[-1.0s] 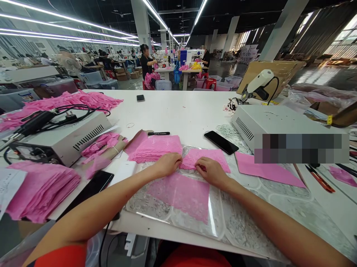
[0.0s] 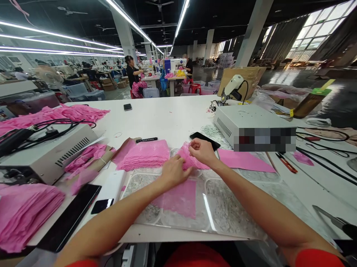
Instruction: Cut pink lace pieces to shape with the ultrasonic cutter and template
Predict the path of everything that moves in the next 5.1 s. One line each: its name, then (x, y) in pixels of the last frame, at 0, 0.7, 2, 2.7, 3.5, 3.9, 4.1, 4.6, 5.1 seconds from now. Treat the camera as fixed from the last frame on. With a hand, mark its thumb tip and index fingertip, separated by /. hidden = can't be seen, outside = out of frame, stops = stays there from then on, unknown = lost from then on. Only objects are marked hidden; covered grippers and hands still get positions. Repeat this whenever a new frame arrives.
sheer pink lace piece: (191, 156) (242, 184) (240, 198) (240, 198) hidden hidden hidden hidden hidden
plain pink fabric panel: hidden hidden (246, 158) (243, 171) (243, 197) (242, 198) (242, 199) (245, 195) (250, 199)
plain pink fabric panel: (244, 160) (244, 160) (247, 157) (244, 170) (244, 196) (243, 197) (243, 198) (247, 194) (253, 198)
left hand: (192, 167)/(184, 166) (217, 187)/(216, 191) (230, 160)/(228, 157) (225, 171)/(221, 172) (221, 201)/(221, 205) (221, 204)/(220, 207) (220, 204)/(220, 206) (232, 206)/(231, 207) (248, 199)/(247, 201)
right hand: (189, 148)/(189, 149) (273, 186)/(274, 196) (243, 164)/(241, 162) (263, 180)/(259, 182) (277, 218)/(264, 213) (277, 220)/(263, 213) (278, 222)/(264, 213) (287, 216)/(276, 212) (290, 212)/(288, 213)

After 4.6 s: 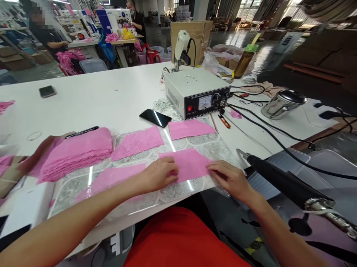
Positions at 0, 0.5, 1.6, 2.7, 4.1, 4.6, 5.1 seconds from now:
plain pink fabric panel: (187, 163) (196, 163) (194, 163) (182, 161) (171, 166) (99, 196) (107, 195)
left hand: (175, 178)/(175, 179) (191, 166)/(191, 168) (191, 166)/(191, 168) (210, 175)/(204, 168) (172, 150)/(172, 156) (90, 191)/(96, 191) (84, 204)/(93, 201)
right hand: (214, 170)/(207, 171) (219, 165)/(218, 166) (216, 163)/(217, 167) (214, 160)/(216, 166) (181, 174)/(184, 166) (140, 187)/(130, 193) (151, 168)/(151, 169)

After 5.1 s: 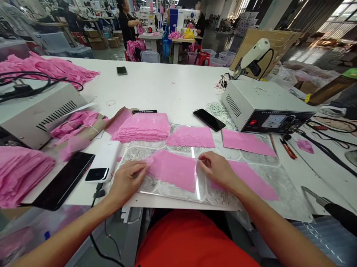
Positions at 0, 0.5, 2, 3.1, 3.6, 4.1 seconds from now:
plain pink fabric panel: (173, 169) (171, 167) (165, 159) stops
left hand: (147, 168)/(149, 168) (143, 169)/(144, 168) (223, 185)/(233, 170) (233, 190)/(248, 176) (269, 203)/(278, 188) (268, 205)/(276, 188)
right hand: (202, 162)/(200, 162) (197, 158)/(195, 160) (279, 192)/(272, 179) (294, 200)/(289, 192) unknown

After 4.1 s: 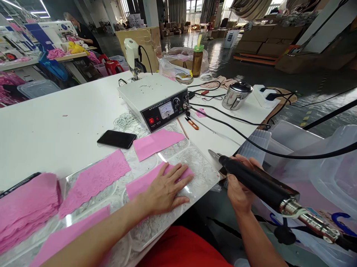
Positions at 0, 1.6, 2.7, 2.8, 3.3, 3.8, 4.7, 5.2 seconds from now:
black ultrasonic cutter handpiece: hidden (263, 182) (202, 219) (196, 223) (158, 248) (151, 249) outside outside
left hand: (191, 203)/(192, 176) (189, 199)/(192, 176) (142, 212)/(148, 199) (144, 213)/(148, 199) (146, 213)/(150, 198) (147, 213)/(151, 198) outside/(103, 266) outside

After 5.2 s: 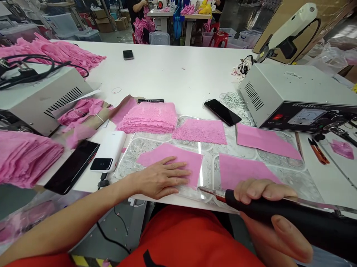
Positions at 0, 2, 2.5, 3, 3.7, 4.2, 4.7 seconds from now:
black ultrasonic cutter handpiece: (301, 219) hidden hidden (227, 198) (192, 189) (201, 188) (230, 153)
left hand: (177, 192)/(191, 184) (152, 169)/(170, 171) (151, 170)/(168, 169) (153, 172)/(169, 168) (154, 173)/(169, 170) (152, 172)/(168, 169) (156, 174)/(170, 169)

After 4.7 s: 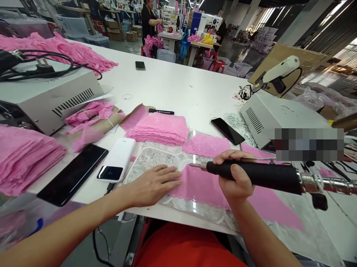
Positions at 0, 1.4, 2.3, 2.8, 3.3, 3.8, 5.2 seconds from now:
black ultrasonic cutter handpiece: (259, 175) (250, 176) (238, 185) (230, 186) (287, 177) (273, 173) (327, 184)
left hand: (168, 188)/(183, 183) (160, 209)/(172, 197) (156, 212)/(169, 201) (155, 210)/(169, 201) (160, 204)/(175, 195) stops
right hand: (233, 165)/(233, 158) (224, 169)/(225, 164) (213, 179)/(212, 172) (204, 181)/(202, 176) (256, 168)/(256, 161) (244, 164)/(245, 159) (289, 172)/(290, 167)

